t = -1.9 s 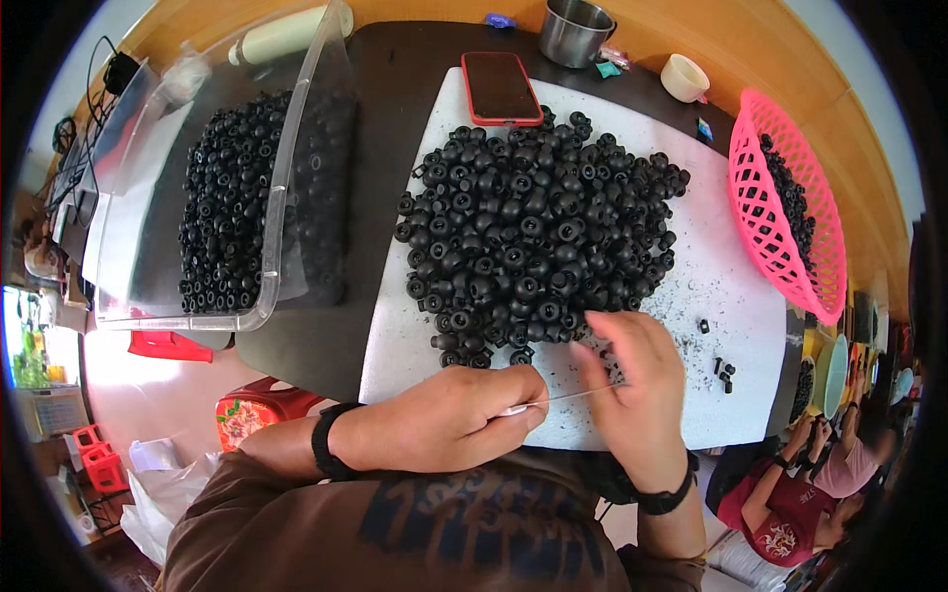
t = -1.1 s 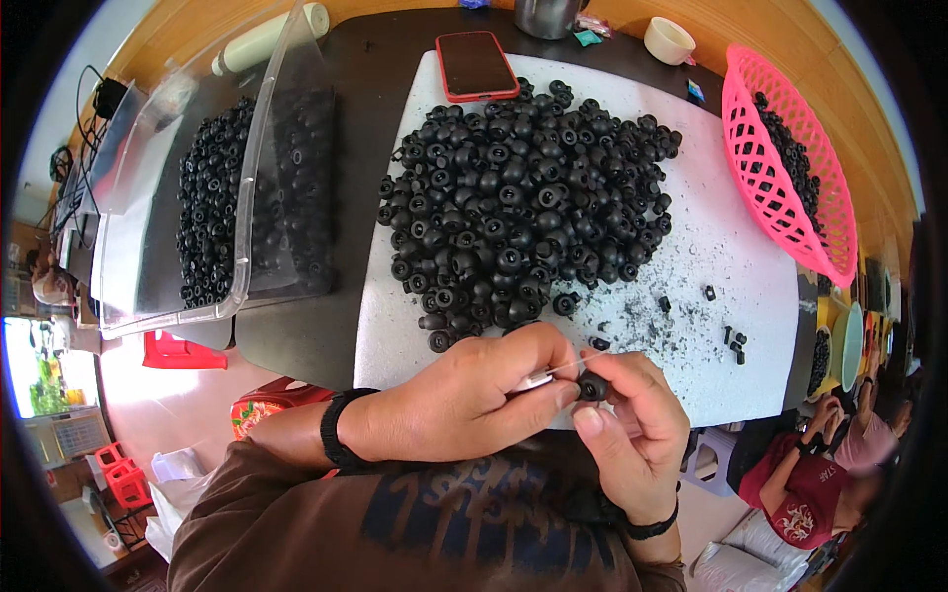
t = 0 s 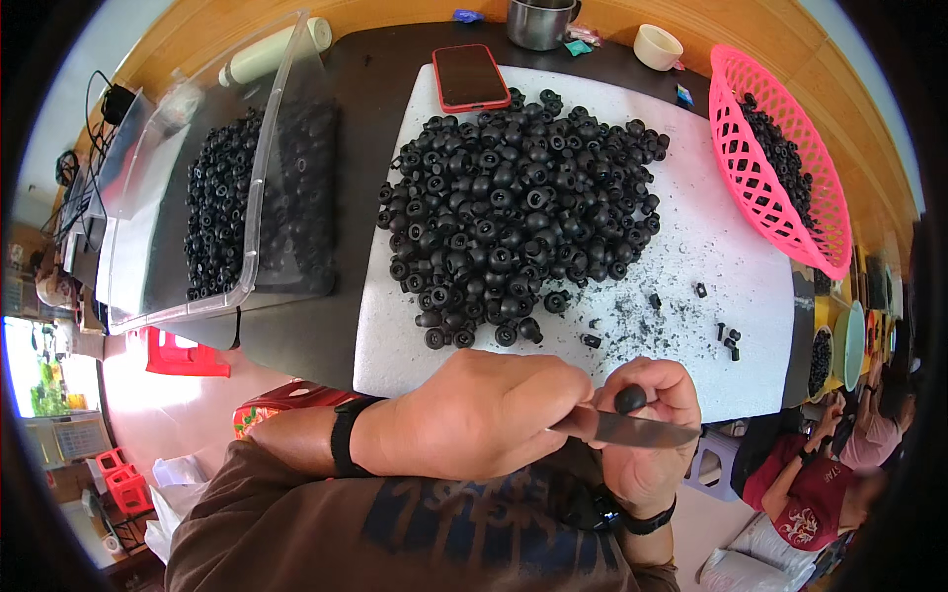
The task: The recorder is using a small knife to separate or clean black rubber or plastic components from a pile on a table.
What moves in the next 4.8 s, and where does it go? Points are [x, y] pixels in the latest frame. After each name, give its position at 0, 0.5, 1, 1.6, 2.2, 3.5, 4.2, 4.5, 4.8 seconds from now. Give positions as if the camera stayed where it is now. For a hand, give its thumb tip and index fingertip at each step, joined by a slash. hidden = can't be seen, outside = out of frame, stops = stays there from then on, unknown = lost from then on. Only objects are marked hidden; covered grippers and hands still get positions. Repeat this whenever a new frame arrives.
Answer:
small knife: [604, 426] [608, 439] [591, 368] [639, 430] [643, 442] [626, 361] [632, 421] [646, 428] [653, 427]
black round plastic part: [631, 398] [628, 421] [650, 504] [658, 463] [663, 429] [655, 427] [657, 402] [671, 411] [677, 412]
left hand: [567, 422]/[578, 397] [578, 430]/[579, 409] [559, 392]/[567, 373] [598, 437]/[609, 415] [607, 442]/[612, 419] [611, 397]/[600, 412] [595, 413]/[588, 398] [608, 421]/[597, 405] [611, 415]/[601, 400]
right hand: [633, 411]/[632, 375] [604, 450]/[633, 412] [625, 526]/[653, 487] [660, 461]/[686, 424] [635, 457]/[681, 425] [625, 445]/[669, 415] [650, 429]/[665, 393] [666, 440]/[676, 400] [668, 456]/[682, 423]

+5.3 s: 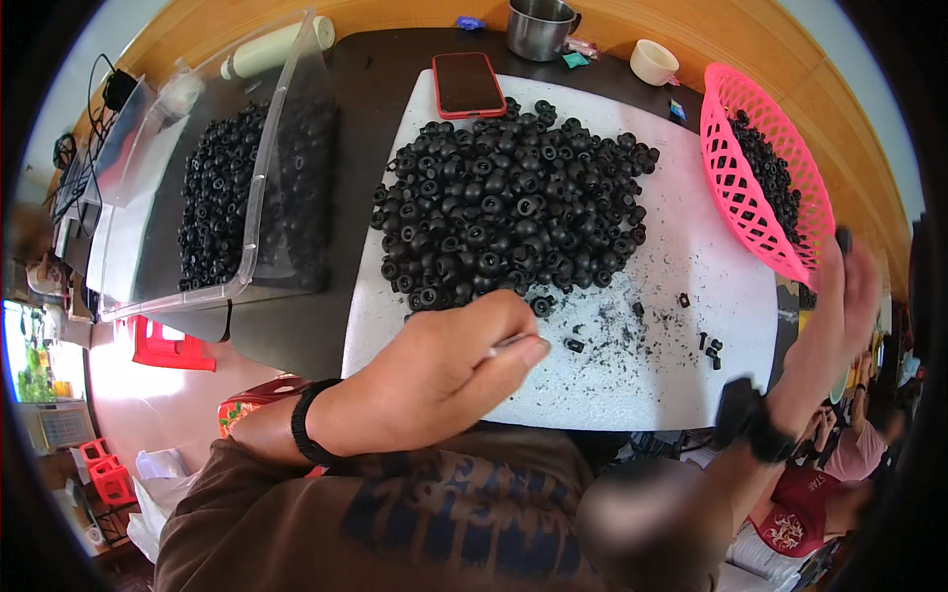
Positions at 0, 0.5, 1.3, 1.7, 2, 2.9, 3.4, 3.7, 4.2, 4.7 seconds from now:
small knife: [512, 340] [477, 317] [580, 437] [594, 455] [596, 459] [619, 394] [629, 391] [613, 453] [604, 439] [566, 424]
black round plastic part: [542, 306] [540, 302] [600, 417] [612, 438] [612, 445] [633, 448] [627, 439] [629, 433] [618, 427] [854, 226]
left hand: [531, 354]/[521, 350] [470, 345]/[465, 340] [546, 437]/[537, 417] [560, 439]/[549, 427] [560, 443]/[548, 431] [603, 437]/[587, 423] [614, 433]/[594, 426] [578, 439]/[575, 425] [563, 424]/[558, 413] [536, 430]/[535, 420]
right hand: [825, 256]/[840, 247] [550, 331]/[562, 302] [594, 428]/[610, 404] [604, 448]/[629, 422] [602, 459]/[627, 428] [608, 468]/[649, 437] [603, 460]/[644, 430] [591, 456]/[645, 426] [584, 470]/[638, 435] [839, 236]/[844, 227]

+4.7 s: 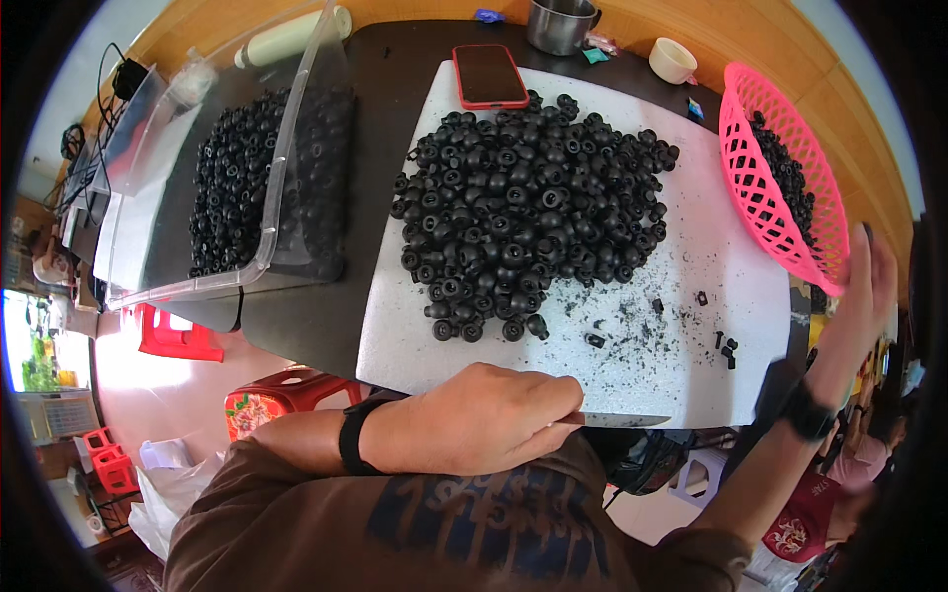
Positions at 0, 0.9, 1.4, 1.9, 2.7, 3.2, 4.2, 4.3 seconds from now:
small knife: [587, 419] [529, 384] [571, 416] [587, 423] [630, 398] [631, 445] [645, 444] [645, 435]
black round plastic part: [536, 326] [569, 349] [608, 397] [623, 410] [661, 434] [658, 429] [663, 458] [663, 459]
left hand: [556, 424]/[556, 414] [507, 401]/[507, 393] [542, 405]/[539, 393] [560, 411]/[554, 398] [602, 415]/[596, 406] [602, 440]/[594, 427] [613, 433]/[610, 423] [611, 430]/[609, 420]
right hand: [852, 240]/[857, 231] [557, 372]/[571, 342] [590, 429]/[623, 393] [601, 445]/[631, 406] [634, 451]/[671, 423] [628, 454]/[669, 420] [636, 469]/[674, 445] [628, 474]/[672, 451]

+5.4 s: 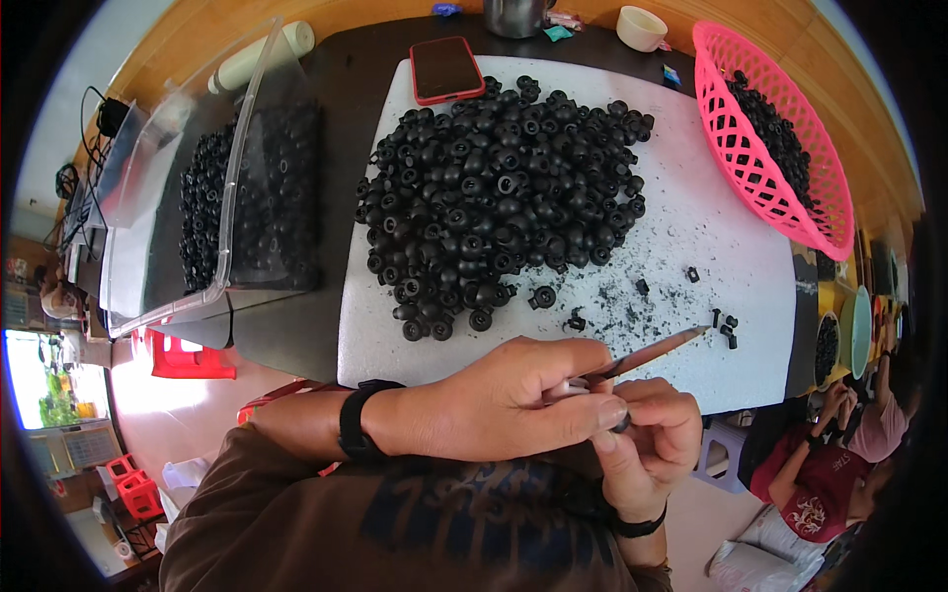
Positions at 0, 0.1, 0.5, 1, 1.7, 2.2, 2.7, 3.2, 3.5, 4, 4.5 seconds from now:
small knife: [616, 367] [615, 362] [522, 341] [489, 341] [537, 371] [563, 394] [573, 411] [581, 429] [605, 429] [628, 363] [648, 395]
black round plastic part: [621, 422] [620, 417] [858, 164] hidden hidden hidden hidden hidden hidden hidden hidden
black round plastic part: [542, 297] [542, 297] [542, 297] [541, 285] [529, 387] [565, 391] [597, 393] [600, 413] [620, 418] [663, 450] [646, 445]
left hand: [613, 412]/[588, 407] [607, 403]/[588, 398] [516, 378]/[509, 379] [482, 375]/[478, 375] [523, 401]/[529, 363] [549, 416]/[559, 385] [536, 402]/[535, 386] [548, 416]/[538, 402] [563, 425]/[557, 407] [601, 393]/[589, 385] [628, 445]/[612, 430]
right hand: [592, 436]/[632, 405] [596, 437]/[636, 405] [863, 183]/[875, 176] [556, 310]/[561, 281] [548, 411]/[560, 370] [577, 415]/[583, 377] [596, 416]/[608, 383] [579, 442]/[616, 399] [618, 448]/[634, 409] [655, 466]/[680, 430] [624, 460]/[660, 419]

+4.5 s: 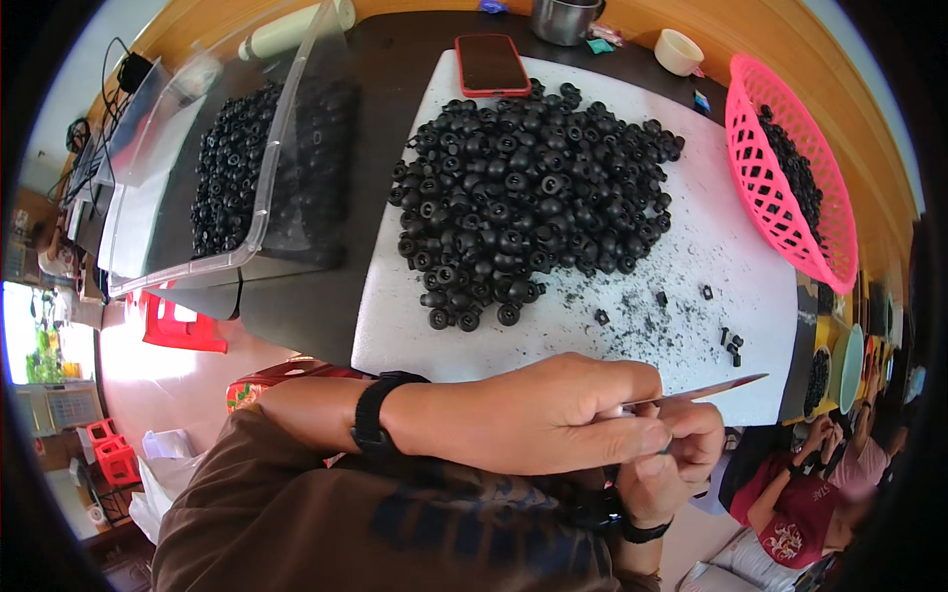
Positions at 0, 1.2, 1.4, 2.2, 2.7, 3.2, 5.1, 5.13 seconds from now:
small knife: [670, 398] [454, 292] [477, 287] [543, 365] [594, 420] [593, 394] [615, 437] [615, 439]
black round plastic part: hidden [530, 298] [535, 335] [612, 395] [621, 402] [611, 448] [625, 424] [625, 423]
left hand: [649, 443]/[632, 430] [463, 328]/[463, 341] [485, 331]/[483, 328] [543, 377]/[535, 375] [557, 404]/[556, 391] [549, 389]/[553, 371] [572, 431]/[573, 412] [573, 431]/[574, 412]
right hand: [643, 458]/[675, 422] [533, 320]/[546, 291] [535, 358]/[545, 325] [586, 413]/[604, 370] [595, 430]/[633, 392] [568, 472]/[601, 454] [580, 442]/[635, 430] [581, 440]/[637, 429]

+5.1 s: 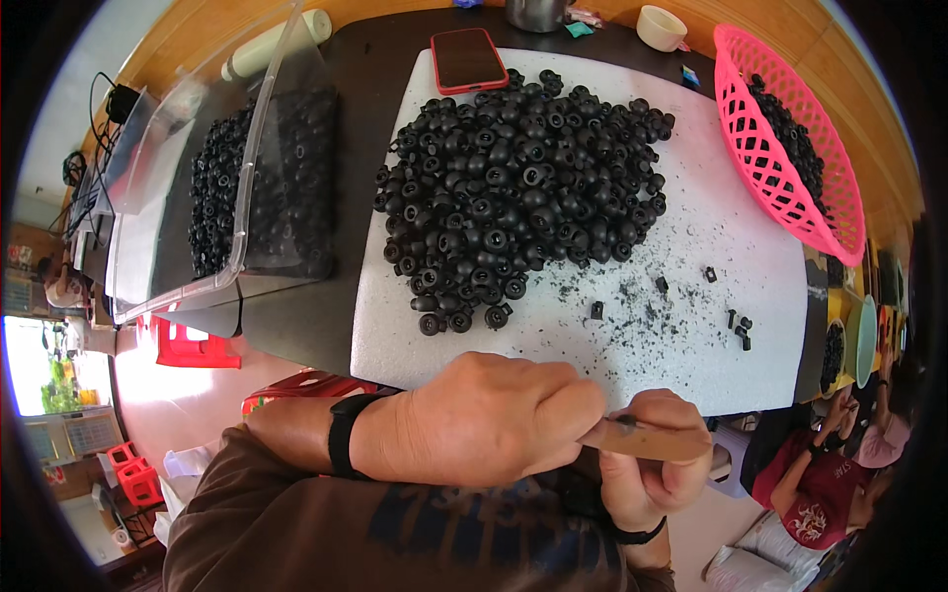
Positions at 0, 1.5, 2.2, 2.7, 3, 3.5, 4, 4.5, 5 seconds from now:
small knife: [616, 437] [586, 367] [540, 367] [530, 371] [526, 359] [555, 376] [602, 387] [620, 412] [622, 441]
black round plastic part: [627, 420] [834, 294] hidden hidden hidden hidden hidden hidden hidden
black round plastic part: hidden hidden hidden hidden [626, 271] [597, 396] [604, 409] [621, 429] [645, 424]
left hand: [573, 430]/[571, 411] [557, 383]/[550, 373] [513, 383]/[509, 373] [507, 380]/[505, 380] [495, 377]/[500, 372] [571, 405]/[562, 386] [572, 418]/[568, 403] [589, 437]/[587, 420] [587, 427]/[589, 415]
right hand: [582, 439]/[639, 426] [813, 306]/[833, 300] [627, 277]/[637, 250] [629, 279]/[633, 258] [629, 295]/[638, 280] [600, 421]/[619, 387] [592, 435]/[610, 386] [605, 452]/[627, 407] [625, 456]/[660, 415]

